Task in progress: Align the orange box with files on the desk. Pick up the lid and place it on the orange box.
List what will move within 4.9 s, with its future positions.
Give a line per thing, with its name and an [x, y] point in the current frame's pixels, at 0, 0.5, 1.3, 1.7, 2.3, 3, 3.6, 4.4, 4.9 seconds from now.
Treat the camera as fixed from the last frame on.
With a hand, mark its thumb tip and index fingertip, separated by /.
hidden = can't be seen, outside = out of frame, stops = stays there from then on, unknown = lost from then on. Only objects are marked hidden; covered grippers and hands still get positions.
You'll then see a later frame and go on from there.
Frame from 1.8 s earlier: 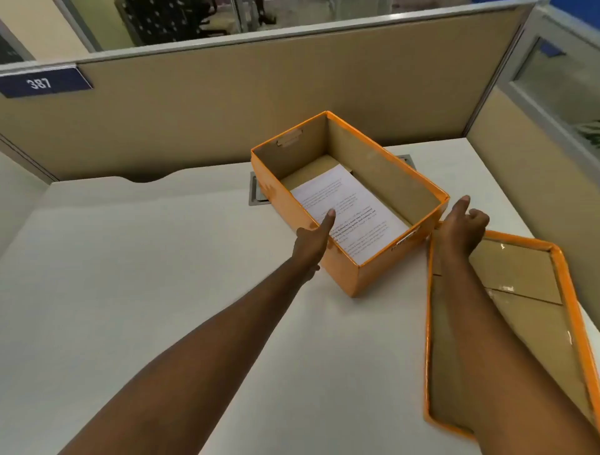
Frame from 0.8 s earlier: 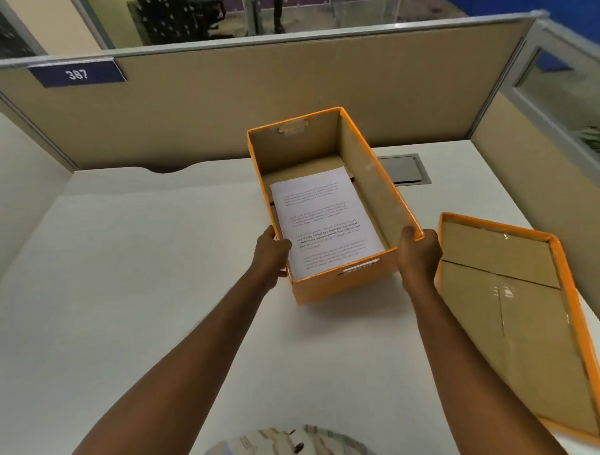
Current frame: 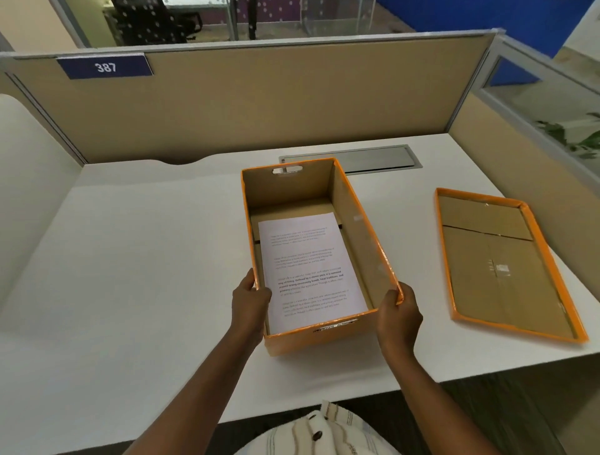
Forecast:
orange cardboard box with papers: [315, 253] [302, 267] [330, 341] stops
orange box lid: [502, 263] [502, 263] [502, 263] [502, 263] [493, 263] [479, 241] [474, 175] [374, 179] [325, 227]
left hand: [266, 294]/[263, 266] [263, 287]/[256, 274] [394, 258]/[389, 253] [451, 264]/[437, 269] [463, 281]/[459, 277] [428, 282]/[433, 274] [527, 167]/[486, 186] [357, 166]/[346, 152] [277, 217]/[257, 206]
right hand: [394, 289]/[390, 283] [387, 301]/[379, 306] [448, 265]/[438, 271] [484, 259]/[491, 260] [548, 287]/[562, 294] [551, 245]/[548, 243] [534, 201]/[551, 177] [458, 180]/[481, 174] [390, 223]/[395, 218]

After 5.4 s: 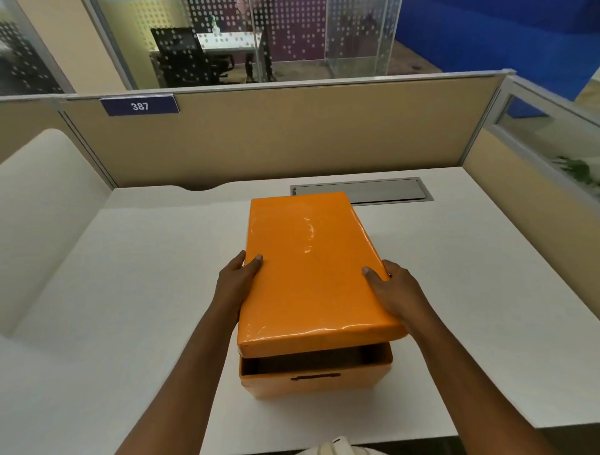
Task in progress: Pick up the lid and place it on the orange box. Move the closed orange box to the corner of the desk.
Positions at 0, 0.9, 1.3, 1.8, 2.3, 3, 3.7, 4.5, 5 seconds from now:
orange box lid: [312, 267] [307, 274] [306, 277] stops
left hand: [258, 253]/[243, 250] [259, 267]/[249, 275] [262, 278]/[252, 282] [266, 283]/[251, 285] [265, 304]/[251, 295] [260, 304]/[236, 289] [269, 259]/[246, 242] [275, 227]/[255, 210] [273, 229]/[257, 214]
right hand: [365, 265]/[378, 260] [357, 278]/[373, 271] [358, 284]/[378, 275] [361, 288]/[376, 281] [357, 296]/[376, 285] [356, 302]/[380, 283] [337, 256]/[355, 238] [327, 218]/[343, 202] [327, 218]/[343, 203]

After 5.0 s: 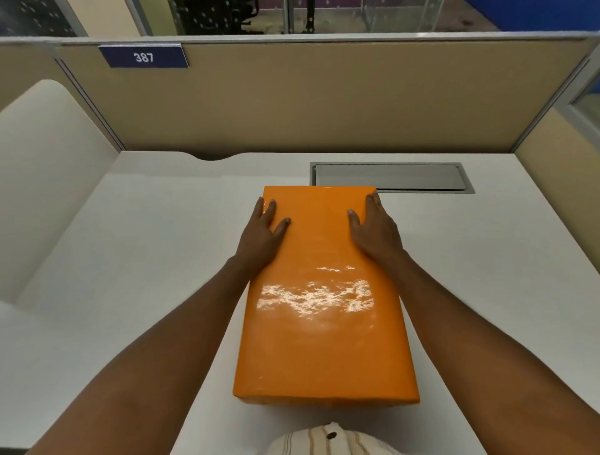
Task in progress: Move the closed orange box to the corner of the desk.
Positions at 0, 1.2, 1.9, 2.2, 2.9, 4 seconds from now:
orange cardboard box with papers: [323, 404] [330, 407] [257, 363] [186, 312] [111, 230] [85, 220]
orange box lid: [322, 283] [331, 289] [255, 259] [184, 217] [112, 157] [88, 148]
left hand: [287, 219]/[270, 199] [246, 320]/[254, 307] [174, 281]/[186, 281] [110, 245]/[119, 251] [42, 182]/[52, 180] [1, 184]/[25, 201]
right hand: [350, 212]/[371, 194] [410, 322]/[404, 305] [338, 296]/[331, 275] [257, 249]/[258, 231] [162, 178]/[172, 170] [127, 172]/[145, 165]

